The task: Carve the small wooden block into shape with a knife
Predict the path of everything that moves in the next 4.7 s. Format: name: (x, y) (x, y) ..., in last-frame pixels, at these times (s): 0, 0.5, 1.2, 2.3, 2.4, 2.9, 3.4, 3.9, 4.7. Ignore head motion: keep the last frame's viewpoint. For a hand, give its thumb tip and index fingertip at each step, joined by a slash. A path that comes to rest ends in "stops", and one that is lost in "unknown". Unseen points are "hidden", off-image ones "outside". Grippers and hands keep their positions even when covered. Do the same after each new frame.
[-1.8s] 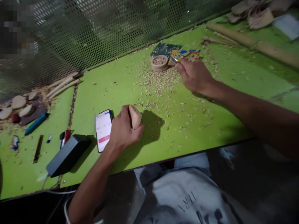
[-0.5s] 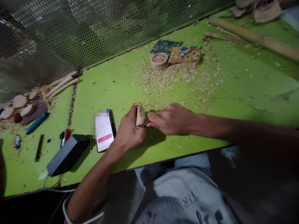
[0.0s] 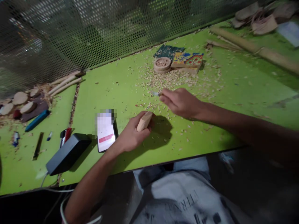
small wooden block: (144, 121) (147, 126) (146, 110) (146, 109) (148, 110) (149, 109) (146, 113) (137, 112) (141, 119)
carving knife: (160, 95) (163, 106) (166, 100) (168, 96) (169, 96) (167, 99) (160, 105) (165, 104) (164, 105)
left hand: (150, 132)/(154, 120) (145, 111)/(164, 121) (136, 106)/(142, 109) (147, 118)/(137, 101) (151, 122)/(139, 101) (150, 124)/(141, 100) (149, 126)/(141, 99) (127, 115)/(144, 105) (148, 132)/(150, 107)
right hand: (161, 96)/(165, 98) (153, 120)/(153, 115) (155, 114)/(159, 108) (156, 107)/(156, 103) (156, 104)/(157, 102) (156, 105)/(157, 105) (154, 111)/(160, 116) (155, 111)/(159, 112) (155, 112)/(159, 113)

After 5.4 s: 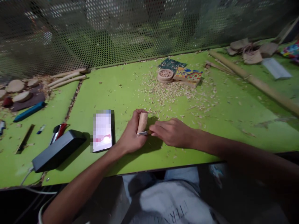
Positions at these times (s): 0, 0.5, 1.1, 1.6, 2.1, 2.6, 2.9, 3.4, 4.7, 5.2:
small wooden block: (143, 123) (143, 124) (142, 121) (142, 121) (142, 116) (142, 115) (136, 117) (143, 121) (144, 126) (144, 124)
carving knife: (149, 133) (150, 132) (150, 132) (149, 132) (151, 123) (151, 118) (177, 84) (150, 127) (178, 85) (150, 130)
left hand: (148, 134)/(148, 114) (152, 136)/(146, 111) (152, 133)/(142, 110) (151, 129)/(141, 114) (148, 123)/(141, 113) (146, 124)/(141, 115) (141, 126)/(138, 113) (150, 133)/(146, 116) (148, 138)/(146, 120) (148, 139)/(152, 122)
right hand: (153, 135)/(153, 132) (152, 135)/(152, 130) (152, 134)/(156, 130) (152, 134)/(155, 129) (153, 125)/(158, 121) (152, 120)/(156, 116) (177, 85)/(178, 86) (152, 128)/(155, 125) (176, 89)/(175, 90) (152, 132)/(151, 126)

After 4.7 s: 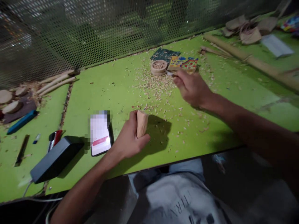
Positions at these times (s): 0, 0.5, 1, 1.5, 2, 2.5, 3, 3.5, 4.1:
small wooden block: (142, 123) (141, 121) (143, 122) (141, 122) (139, 122) (142, 122) (142, 127) (145, 127) (146, 117)
carving knife: (173, 75) (149, 127) (147, 129) (146, 125) (152, 110) (147, 130) (176, 71) (161, 111) (164, 102)
left hand: (147, 136)/(143, 117) (147, 136)/(150, 118) (148, 138)/(150, 127) (147, 141)/(150, 126) (145, 138)/(148, 120) (147, 136)/(148, 118) (147, 142)/(150, 119) (146, 125)/(158, 124) (135, 107)/(150, 107)
right hand: (171, 80)/(171, 81) (150, 129)/(150, 122) (149, 130)/(150, 124) (149, 125)/(149, 119) (152, 114)/(152, 111) (150, 130)/(149, 124) (173, 76)/(173, 87) (150, 125)/(149, 118) (152, 112)/(155, 108)

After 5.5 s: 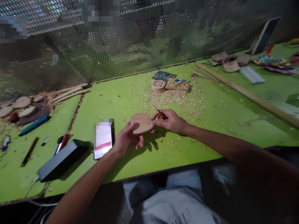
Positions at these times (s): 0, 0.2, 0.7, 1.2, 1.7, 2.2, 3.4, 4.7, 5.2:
carving knife: (161, 114) (161, 113) (161, 114) (161, 114) (161, 114) (162, 117) (150, 129) (149, 134) (149, 136)
left hand: (135, 121)/(145, 117) (132, 118)/(148, 120) (130, 118)/(148, 120) (137, 124)/(144, 114) (143, 128)/(144, 112) (138, 126)/(146, 116) (151, 137)/(140, 119) (148, 136)/(137, 119) (149, 138)/(137, 119)
right hand: (152, 123)/(153, 121) (152, 122)/(153, 121) (152, 122)/(153, 121) (153, 119)/(154, 121) (152, 124)/(153, 119) (153, 125)/(151, 121) (151, 131)/(149, 130) (149, 135)/(151, 130) (150, 137)/(153, 133)

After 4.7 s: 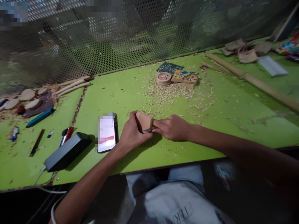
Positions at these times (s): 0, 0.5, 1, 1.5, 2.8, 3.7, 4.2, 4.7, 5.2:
carving knife: (152, 129) (153, 131) (153, 129) (154, 128) (151, 131) (174, 87) (152, 129) (152, 130) (179, 82)
right hand: (153, 131)/(155, 125) (154, 133)/(157, 129) (159, 128)/(156, 127) (157, 129)/(157, 128) (157, 132)/(153, 130) (173, 91)/(172, 91) (154, 131)/(154, 127) (155, 131)/(154, 128) (177, 86)/(174, 86)

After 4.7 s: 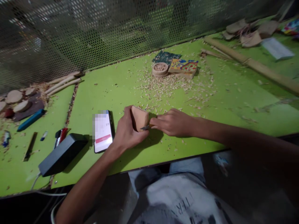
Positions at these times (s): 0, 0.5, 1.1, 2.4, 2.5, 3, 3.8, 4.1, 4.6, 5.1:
small wooden block: (140, 118) (141, 119) (142, 122) (140, 124) (141, 124) (144, 125) (141, 125) (140, 121) stops
carving knife: (149, 126) (177, 71) (148, 131) (151, 125) (150, 133) (148, 133) (166, 82) (148, 127) (147, 130) (148, 127)
left hand: (147, 128)/(137, 111) (147, 131)/(139, 114) (149, 136)/(147, 114) (145, 136)/(147, 121) (145, 137)/(147, 121) (146, 139)/(149, 123) (146, 137)/(147, 120) (144, 132)/(144, 116) (145, 133)/(145, 117) (144, 133)/(145, 118)
right hand: (153, 127)/(152, 124) (174, 76)/(172, 77) (151, 133)/(149, 127) (152, 127)/(152, 125) (152, 132)/(151, 129) (152, 134)/(150, 130) (167, 85)/(167, 88) (149, 129)/(148, 125) (151, 129)/(148, 125) (152, 127)/(148, 124)

